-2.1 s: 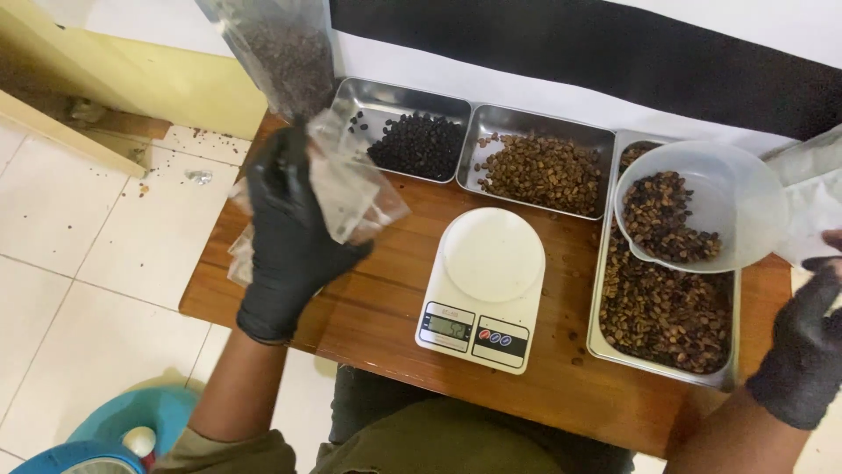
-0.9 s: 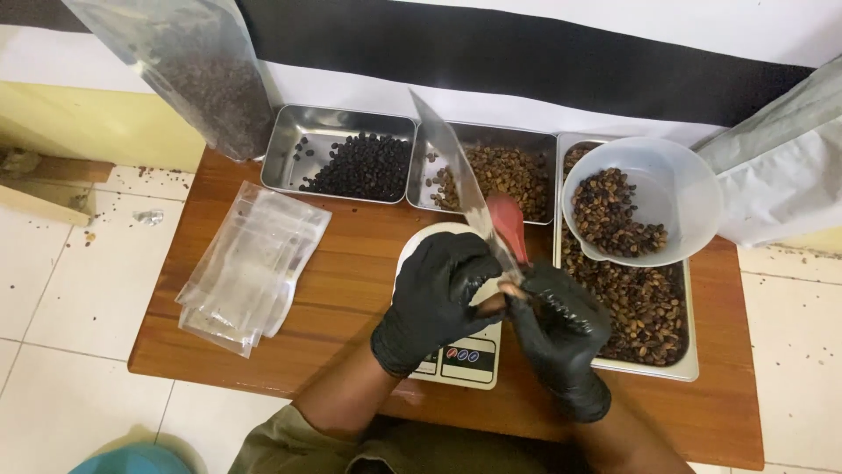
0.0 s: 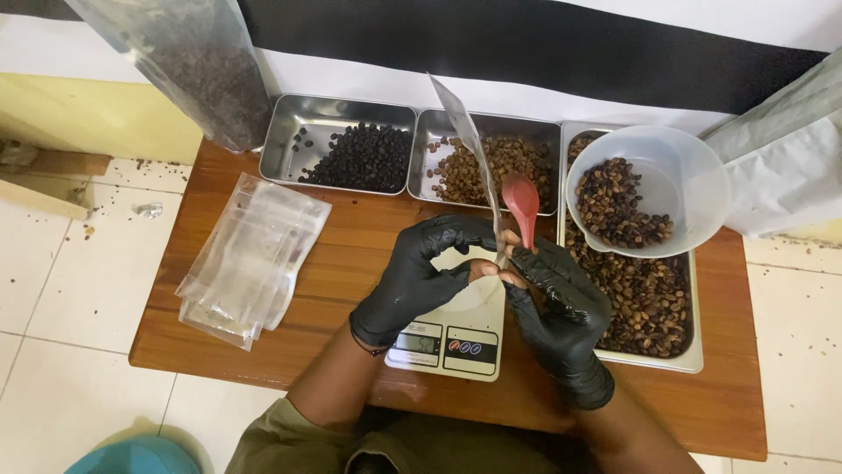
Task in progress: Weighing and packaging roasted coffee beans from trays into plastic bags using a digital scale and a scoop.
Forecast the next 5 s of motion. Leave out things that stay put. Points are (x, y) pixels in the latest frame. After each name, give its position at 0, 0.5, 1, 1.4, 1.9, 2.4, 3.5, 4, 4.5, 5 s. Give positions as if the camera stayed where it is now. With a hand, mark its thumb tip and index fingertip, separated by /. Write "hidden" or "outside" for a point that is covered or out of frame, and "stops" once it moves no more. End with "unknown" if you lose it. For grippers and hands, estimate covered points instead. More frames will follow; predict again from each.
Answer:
clear plastic zip pouch: (479, 163) (474, 171) (468, 174) (470, 182) (430, 206) (457, 200) (419, 216) (443, 206) (422, 187) (452, 201)
red plastic spoon: (522, 207) (509, 213) (514, 211) (509, 194) (502, 204) (516, 212) (505, 225) (504, 216) (480, 201) (541, 185)
left hand: (501, 268)/(492, 242) (505, 277)/(489, 249) (496, 258)/(484, 244) (500, 291)/(497, 254) (495, 303)/(490, 267) (511, 271)/(488, 247) (478, 290)/(465, 259) (476, 278)/(469, 257) (452, 240)/(449, 244) (480, 260)/(446, 279)
right hand: (491, 267)/(504, 252) (487, 271)/(500, 260) (489, 268)/(502, 254) (495, 267)/(508, 241) (493, 273)/(492, 255) (493, 268)/(497, 252) (468, 285)/(485, 263) (476, 278)/(483, 257) (448, 249)/(460, 228) (509, 232)/(520, 223)

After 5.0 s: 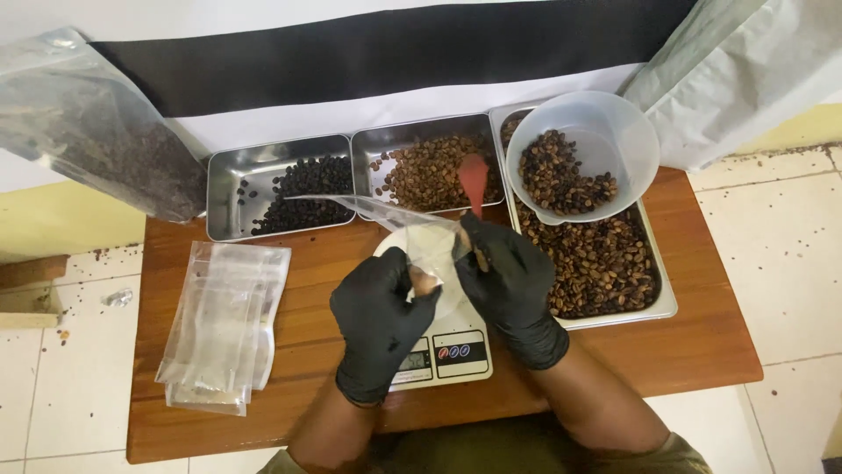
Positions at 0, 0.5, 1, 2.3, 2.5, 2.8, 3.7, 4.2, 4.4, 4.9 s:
clear plastic zip pouch: (395, 220) (340, 218) (424, 257) (355, 253) (431, 223) (446, 225) (401, 246) (424, 243) (445, 246) (451, 244)
red plastic spoon: (474, 183) (433, 227) (436, 244) (427, 230) (425, 228) (432, 233) hidden hidden hidden hidden
left hand: (439, 269)/(411, 295) (466, 277)/(436, 225) (480, 300)/(431, 218) (478, 285)/(469, 243) (429, 289)/(402, 228) (344, 225)/(348, 209) (466, 284)/(473, 232) (479, 293)/(469, 224) (485, 284)/(486, 224) (462, 288)/(471, 213)
right hand: (457, 236)/(464, 224) (447, 265)/(454, 255) (451, 273)/(455, 261) (432, 276)/(435, 268) (457, 259)/(461, 258) (463, 250)/(469, 246) (459, 279)/(463, 264) (463, 275)/(462, 263) (486, 259)/(477, 245) (465, 264)/(465, 244)

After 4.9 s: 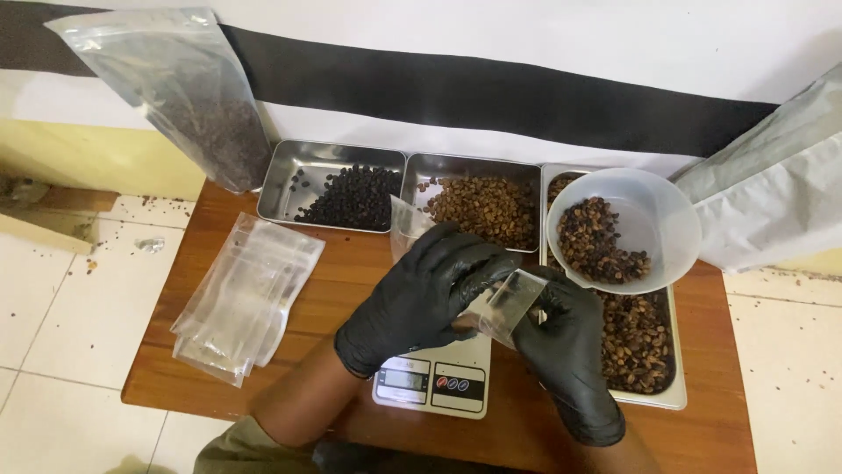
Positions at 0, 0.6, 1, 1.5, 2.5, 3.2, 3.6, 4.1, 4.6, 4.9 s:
clear plastic zip pouch: (480, 283) (434, 287) (416, 272) (408, 260) (424, 265) (441, 290) (448, 308) (407, 253) (412, 265) (408, 265)
red plastic spoon: hidden hidden (432, 263) (500, 232) (447, 234) (469, 236) (474, 223) (540, 190) (530, 205) (521, 200)
left hand: (478, 327)/(508, 259) (458, 321)/(459, 259) (453, 323)/(441, 241) (448, 296)/(403, 221) (451, 315)/(464, 272) (464, 339)/(456, 260) (474, 356)/(471, 255) (444, 288)/(412, 208) (434, 298)/(430, 219) (437, 304)/(432, 219)
right hand: (489, 305)/(494, 286) (457, 271)/(454, 282) (475, 271)/(473, 260) (551, 252)/(545, 258) (494, 280)/(475, 264) (513, 272)/(497, 254) (509, 268)/(496, 246) (542, 236)/(540, 220) (570, 214)/(567, 205) (553, 199)/(556, 189)

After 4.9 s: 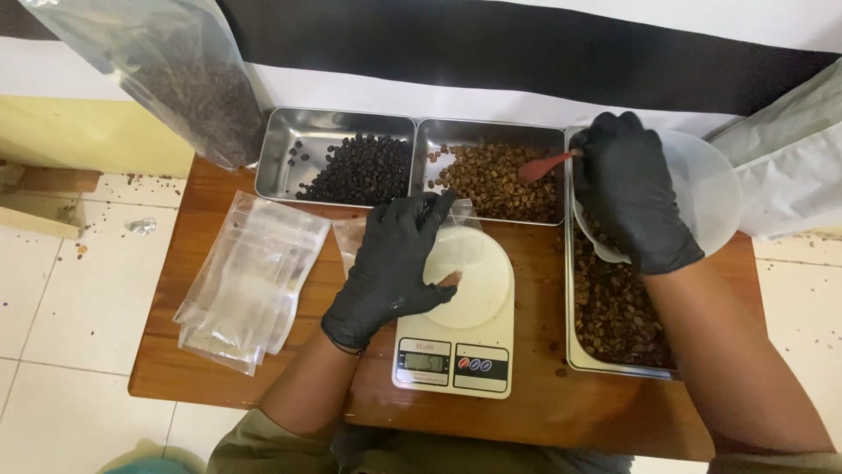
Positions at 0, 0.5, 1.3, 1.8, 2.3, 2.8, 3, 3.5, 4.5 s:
clear plastic zip pouch: (428, 241) (425, 239) (432, 243) (424, 237) (402, 214) (418, 229) (423, 234) (358, 325) (370, 412)
red plastic spoon: (543, 166) (517, 185) (532, 195) (538, 163) (501, 189) (502, 184) (494, 185) (488, 211) (512, 367)
small steel tray of light brown beans: (488, 171) (488, 171) (488, 171) (488, 171) (491, 170) (491, 164) (485, 171) (467, 201) (465, 266)
left hand: (459, 282)/(452, 191) (466, 273)/(441, 183) (478, 276)/(450, 192) (465, 268)/(433, 186) (438, 230)/(380, 159) (466, 266)/(385, 165) (469, 271)/(393, 170) (420, 348)/(336, 274) (429, 439)/(353, 379)
right hand: (580, 164)/(582, 154) (541, 175)/(541, 170) (564, 182)/(568, 182) (563, 194)/(554, 163) (507, 214)/(508, 212) (513, 229)/(502, 199) (497, 234)/(483, 201) (501, 265)/(491, 247) (514, 425)/(508, 407)

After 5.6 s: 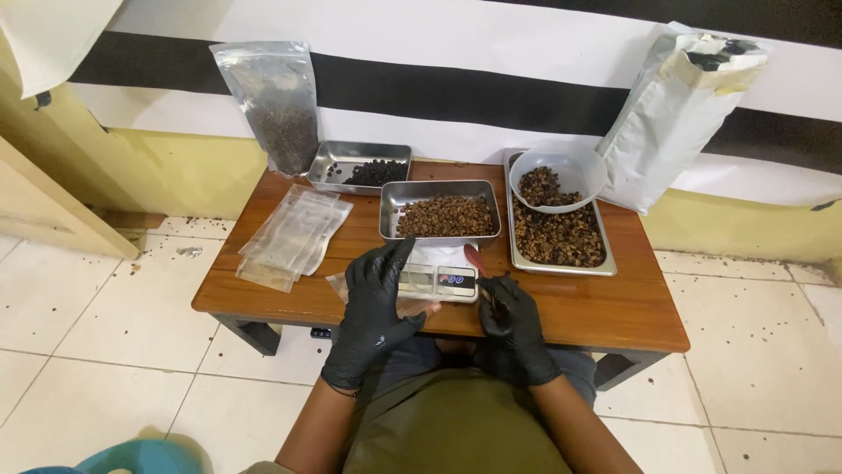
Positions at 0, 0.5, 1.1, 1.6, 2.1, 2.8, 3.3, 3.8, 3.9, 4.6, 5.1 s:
clear plastic zip pouch: (401, 279) (411, 235) (420, 213) (424, 203) (424, 193) (422, 198) stops
red plastic spoon: (475, 259) (497, 223) (492, 208) (486, 202) (475, 176) (485, 195) (480, 190) (481, 210) (480, 202) (479, 201) (484, 195)
left hand: (446, 308)/(404, 242) (442, 285)/(414, 210) (435, 244)/(430, 175) (437, 235)/(441, 170) (448, 219)/(436, 160) (448, 221)/(434, 165) (445, 225)/(436, 164) (447, 223)/(435, 164) (447, 224)/(434, 164) (449, 228)/(434, 167) (449, 231)/(432, 166)
right hand: (479, 296)/(482, 276) (507, 262)/(497, 245) (514, 201)/(509, 203) (507, 191)/(501, 195) (503, 180)/(498, 172) (504, 191)/(499, 189) (506, 194)/(500, 182) (502, 202)/(498, 204) (505, 195)/(499, 196) (502, 208)/(493, 195) (504, 192)/(502, 188)

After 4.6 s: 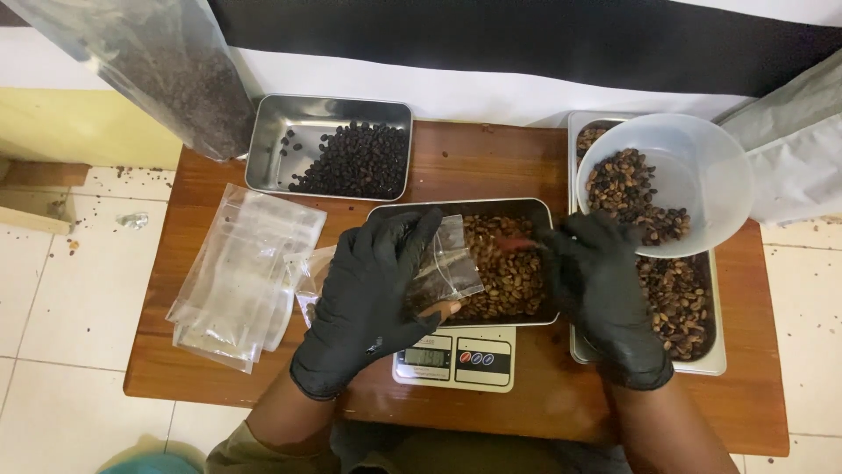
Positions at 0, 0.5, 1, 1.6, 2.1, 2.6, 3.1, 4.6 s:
red plastic spoon: (513, 244) (524, 245) (514, 236) (522, 248) (516, 228) (503, 266) (525, 237) (492, 242)
right hand: (551, 259)/(538, 239) (560, 246)/(556, 237) (552, 262)/(541, 239) (565, 249)/(558, 239) (559, 252)/(546, 227) (535, 265)/(530, 257) (566, 246)/(559, 241) (546, 267)/(533, 243)

